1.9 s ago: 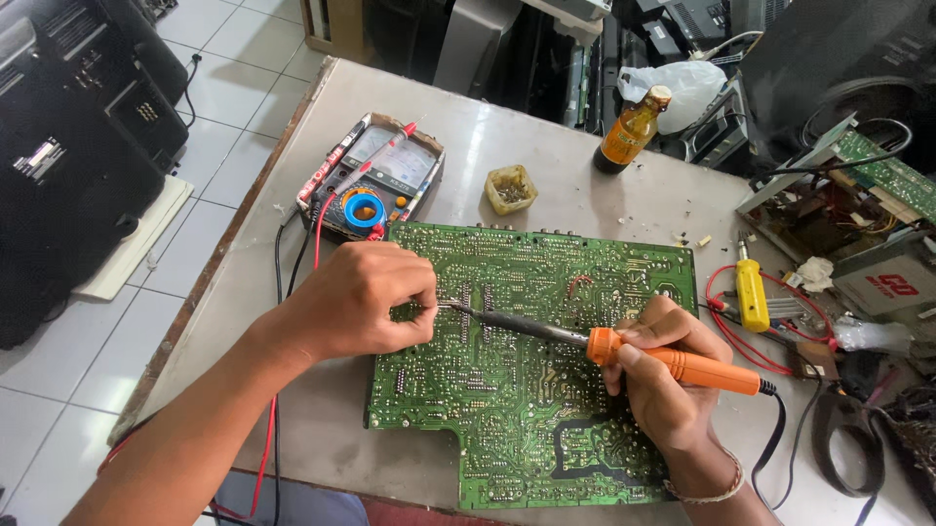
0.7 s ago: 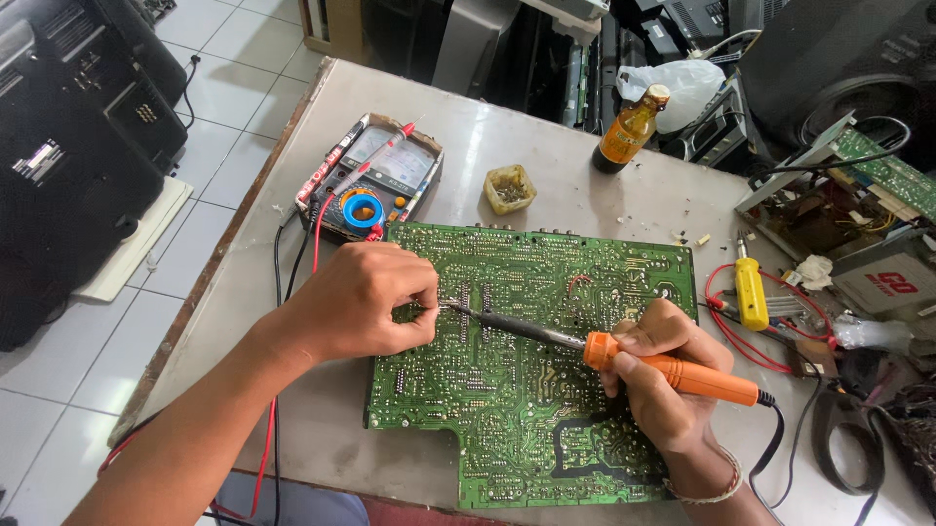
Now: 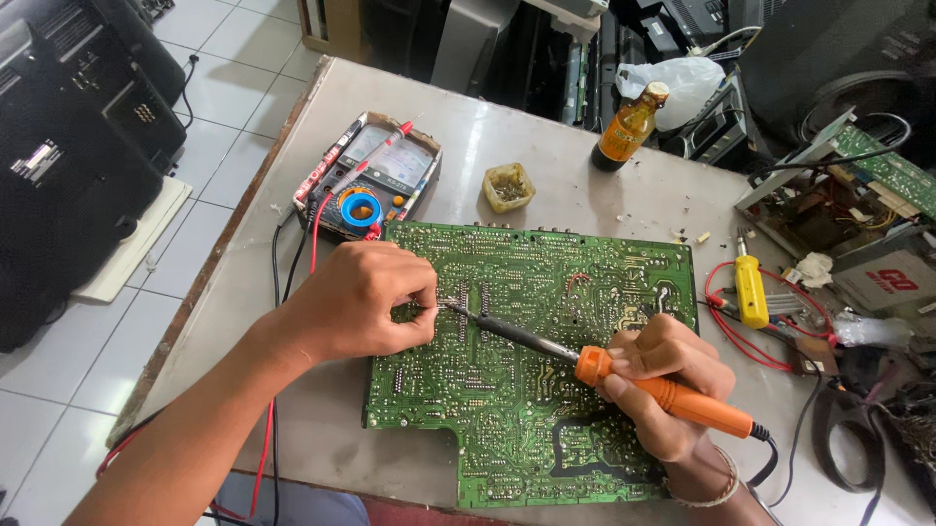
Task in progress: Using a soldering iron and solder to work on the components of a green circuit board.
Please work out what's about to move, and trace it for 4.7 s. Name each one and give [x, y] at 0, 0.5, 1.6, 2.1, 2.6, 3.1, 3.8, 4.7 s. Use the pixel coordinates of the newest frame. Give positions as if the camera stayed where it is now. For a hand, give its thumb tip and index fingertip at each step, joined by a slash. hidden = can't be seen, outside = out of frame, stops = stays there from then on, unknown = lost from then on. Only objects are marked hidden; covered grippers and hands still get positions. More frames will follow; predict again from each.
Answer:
orange-handled soldering iron: [595, 367] [611, 344] [598, 347] [656, 290] [610, 176] [587, 179] [835, 229] [718, 388]
small yellowish flux container: [507, 187] [507, 187] [507, 187] [507, 187] [507, 187] [507, 187] [505, 185] [522, 170]
thin solder wire: [440, 305] [420, 259] [409, 253] [354, 171] [348, 174] [348, 174] hidden hidden
left hand: [422, 309]/[415, 318] [422, 267]/[409, 278] [409, 258]/[403, 264] [356, 180]/[359, 177] [358, 186]/[354, 176] [356, 198]/[351, 177] [496, 211]/[486, 146] [323, 229]/[339, 229]
right hand: [611, 384]/[624, 386] [631, 356]/[640, 362] [620, 359]/[635, 368] [679, 305]/[687, 309] [615, 170]/[622, 174] [588, 174]/[592, 176] [862, 243]/[857, 246] [766, 393]/[756, 382]

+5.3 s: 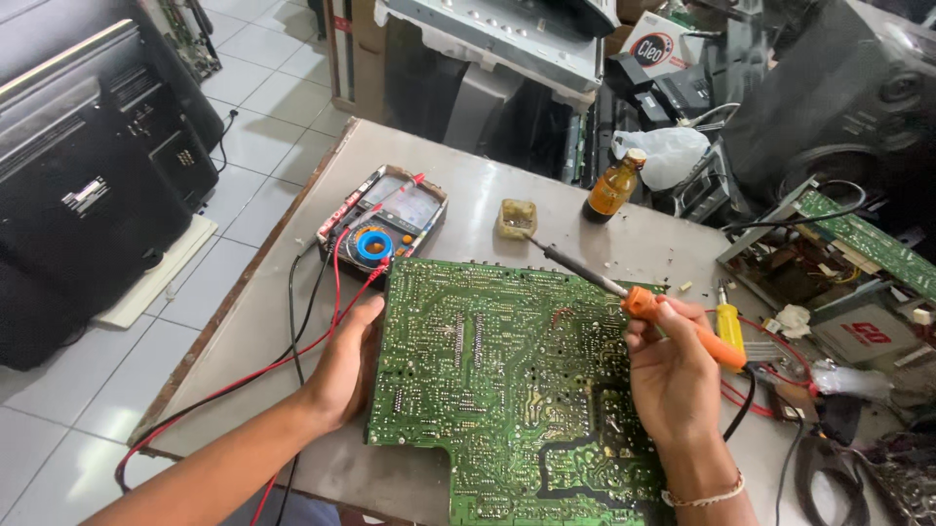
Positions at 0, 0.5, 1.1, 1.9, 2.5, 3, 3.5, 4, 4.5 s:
orange-handled soldering iron: [641, 304] [633, 401] [600, 333] [586, 351] [580, 363] [564, 399] [571, 389] stops
left hand: [382, 307]/[429, 313] [378, 305]/[423, 312] [381, 312]/[420, 311] [398, 326]/[404, 359] [407, 324]/[368, 354] stops
right hand: [661, 317]/[670, 320] [666, 405]/[660, 394] [625, 349]/[630, 345] [603, 357]/[613, 365] [599, 371]/[614, 383] [576, 422]/[585, 423] [583, 404]/[599, 411] [589, 396]/[601, 403] [589, 397]/[600, 403]

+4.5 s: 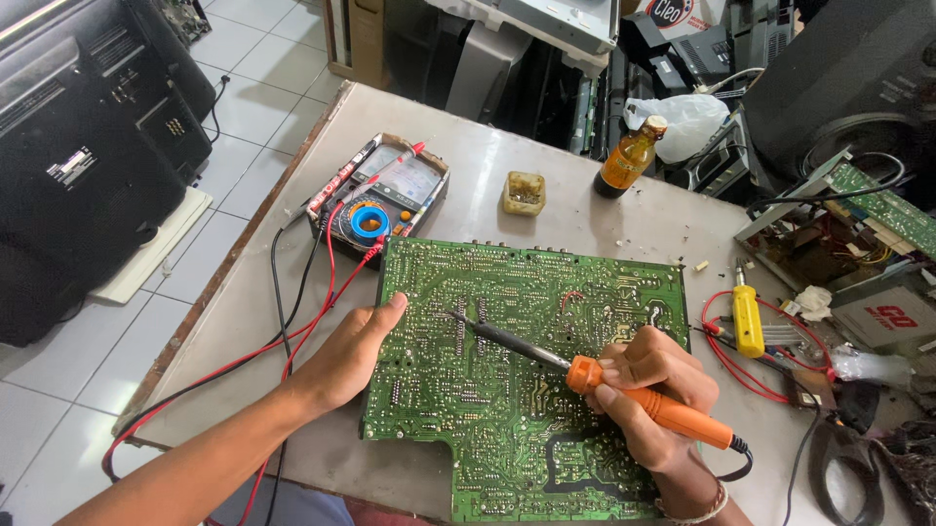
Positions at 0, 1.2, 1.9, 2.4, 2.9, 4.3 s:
orange-handled soldering iron: [586, 376] [592, 362] [592, 362] [594, 348] stops
left hand: [404, 305]/[362, 338] [410, 310]/[363, 338] [413, 311]/[379, 343] [415, 314]/[398, 347] [410, 311]/[369, 341] [402, 308]/[430, 289]
right hand: [602, 391]/[614, 396] [615, 372]/[628, 382] [616, 372]/[628, 383] [616, 353]/[630, 366] [619, 357]/[632, 368] [613, 356]/[622, 365]

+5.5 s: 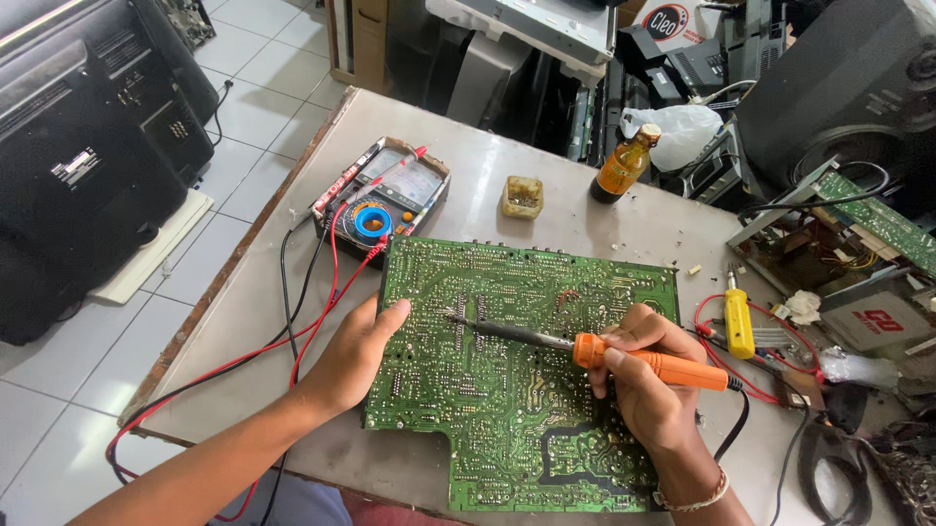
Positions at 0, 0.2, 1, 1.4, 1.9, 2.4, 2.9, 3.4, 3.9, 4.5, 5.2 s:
orange-handled soldering iron: [589, 351] [604, 337] [759, 293] [795, 296] [791, 295] [796, 299] [877, 318] [935, 334] [867, 316] [871, 293] [908, 279]
large green circuit board with brown component side: [524, 371] [523, 372] [619, 318] [622, 334] [608, 339] [608, 339] [608, 339] [608, 339] [576, 360] [569, 374] [555, 371]
left hand: [405, 307]/[431, 286] [404, 307]/[431, 286] [510, 237]/[515, 218] [495, 266]/[477, 277] [426, 270]/[442, 282] [422, 276]/[452, 270] [625, 205]/[654, 196] [758, 261]/[752, 254] [685, 293]/[642, 284] [594, 507]/[645, 412] [551, 500]/[527, 506]
right hand: [611, 358]/[619, 368] [626, 347]/[634, 354] [780, 311]/[793, 326] [816, 316]/[829, 331] [817, 316]/[829, 330] [827, 320]/[832, 330] [904, 344]/[902, 354] outside [883, 337]/[878, 325] [890, 313]/[889, 326] [935, 302]/[934, 322]

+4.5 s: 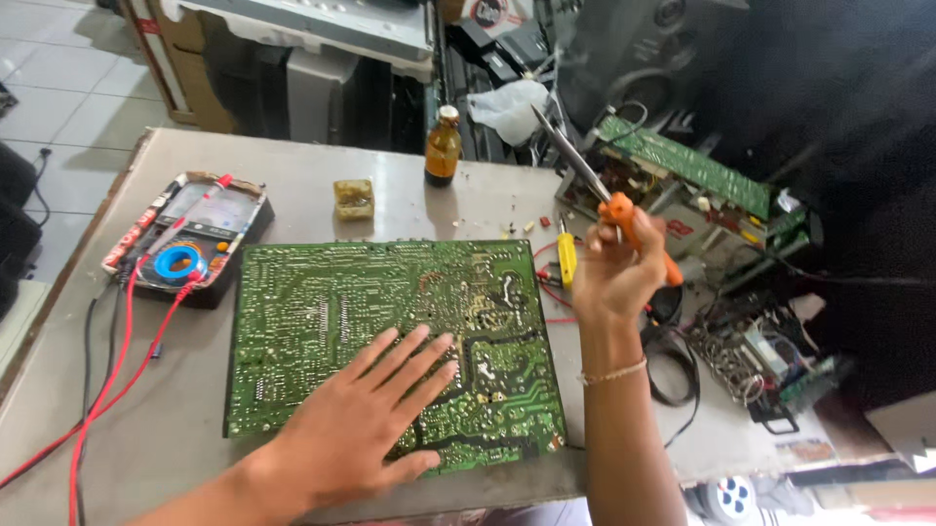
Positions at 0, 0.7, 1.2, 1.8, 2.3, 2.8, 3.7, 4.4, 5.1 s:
orange-handled soldering iron: [619, 210] [630, 192] [664, 202] [677, 256] [623, 298] [624, 205] [642, 171] [583, 151] [568, 177]
large green circuit board with brown component side: [392, 351] [387, 353] [374, 329] [377, 271] [406, 255] [395, 242] [382, 235] [354, 256] [353, 240]
left hand: [443, 462]/[458, 363] [392, 470]/[371, 484] [306, 452]/[332, 411] [321, 272]/[329, 275] [339, 227]/[347, 229] [354, 209]/[352, 203] [278, 219]/[242, 210] [238, 249]/[190, 199] [216, 257]/[195, 222]
right hand: [634, 222]/[637, 233] [650, 205]/[654, 221] [682, 218]/[681, 221] [665, 317]/[654, 307] [549, 324]/[561, 331] [515, 254]/[540, 225] [554, 205]/[566, 209] [524, 182]/[534, 179] [537, 197]/[557, 171]

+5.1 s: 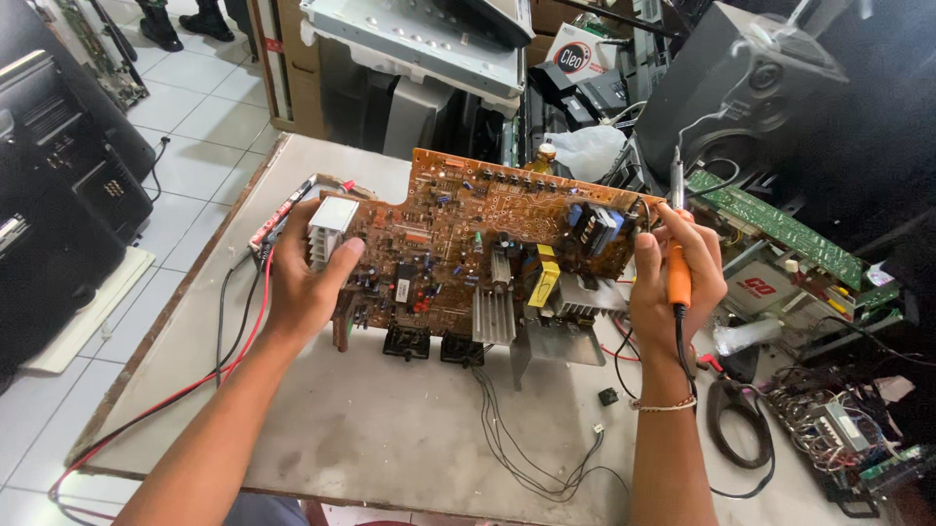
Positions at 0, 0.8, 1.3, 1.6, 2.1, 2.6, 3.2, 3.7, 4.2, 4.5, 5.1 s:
orange-handled soldering iron: [677, 222] [664, 240] [670, 243] [682, 238] [693, 228] [697, 227] [722, 380] [661, 447] [700, 413] [660, 338] [612, 308]
large green circuit board with brown component side: [483, 251] [477, 251] [482, 250] [482, 256] [489, 261] [491, 255] [496, 326] [462, 369] [457, 372] [455, 374] [467, 354]
left hand: [357, 249]/[342, 218] [356, 256]/[344, 210] [358, 263]/[339, 206] [351, 275]/[332, 217] [333, 282]/[340, 230] [344, 306]/[327, 238] [337, 335]/[335, 289] [285, 412]/[313, 366] [364, 512]/[373, 511] [418, 503]/[403, 498] [419, 460]/[401, 449]
right hand: [644, 236]/[665, 215] [645, 225]/[652, 208] [649, 230]/[660, 212] [666, 240]/[672, 219] [687, 243]/[679, 247] [680, 247]/[676, 241] [679, 446]/[691, 425] [623, 496]/[631, 494] [646, 481]/[670, 453] [661, 368]/[673, 368] [636, 305]/[630, 307]

